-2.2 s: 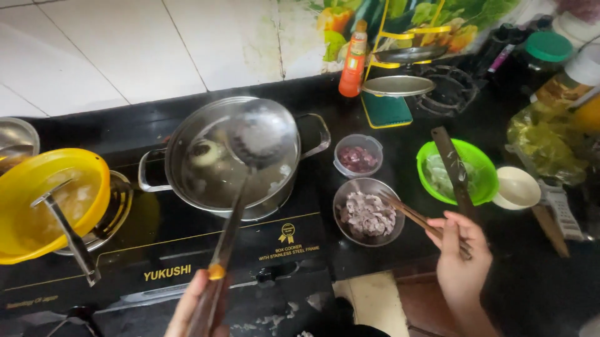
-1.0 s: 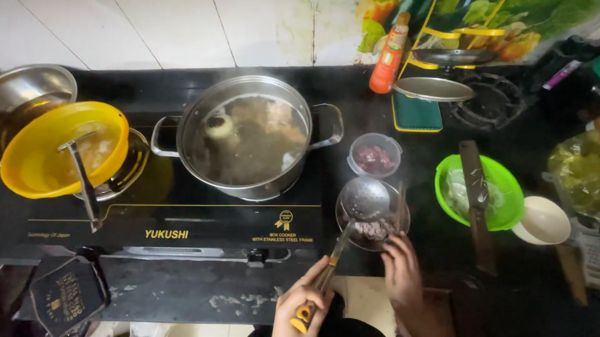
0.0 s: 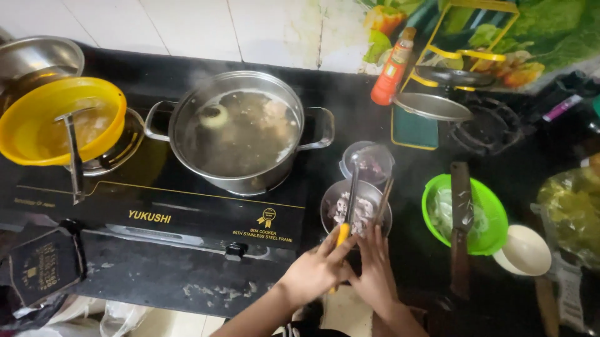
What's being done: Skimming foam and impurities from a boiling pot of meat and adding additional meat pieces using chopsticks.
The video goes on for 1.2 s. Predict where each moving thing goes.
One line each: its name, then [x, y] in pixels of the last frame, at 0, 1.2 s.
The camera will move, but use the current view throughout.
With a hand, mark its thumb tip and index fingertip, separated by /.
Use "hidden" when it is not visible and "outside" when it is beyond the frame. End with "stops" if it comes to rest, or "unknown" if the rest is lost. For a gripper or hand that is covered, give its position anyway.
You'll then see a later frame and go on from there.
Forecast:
left hand: [341, 269]/[341, 271] [197, 297]/[215, 275]

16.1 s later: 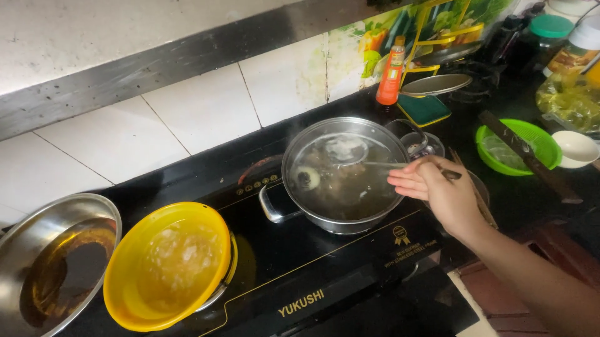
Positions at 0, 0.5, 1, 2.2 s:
metal ladle: [386, 165] [374, 169] [377, 175] [194, 293]
right hand: [418, 167]/[400, 175] [402, 178]/[385, 184] [423, 182]/[412, 194] [230, 281]/[219, 302]

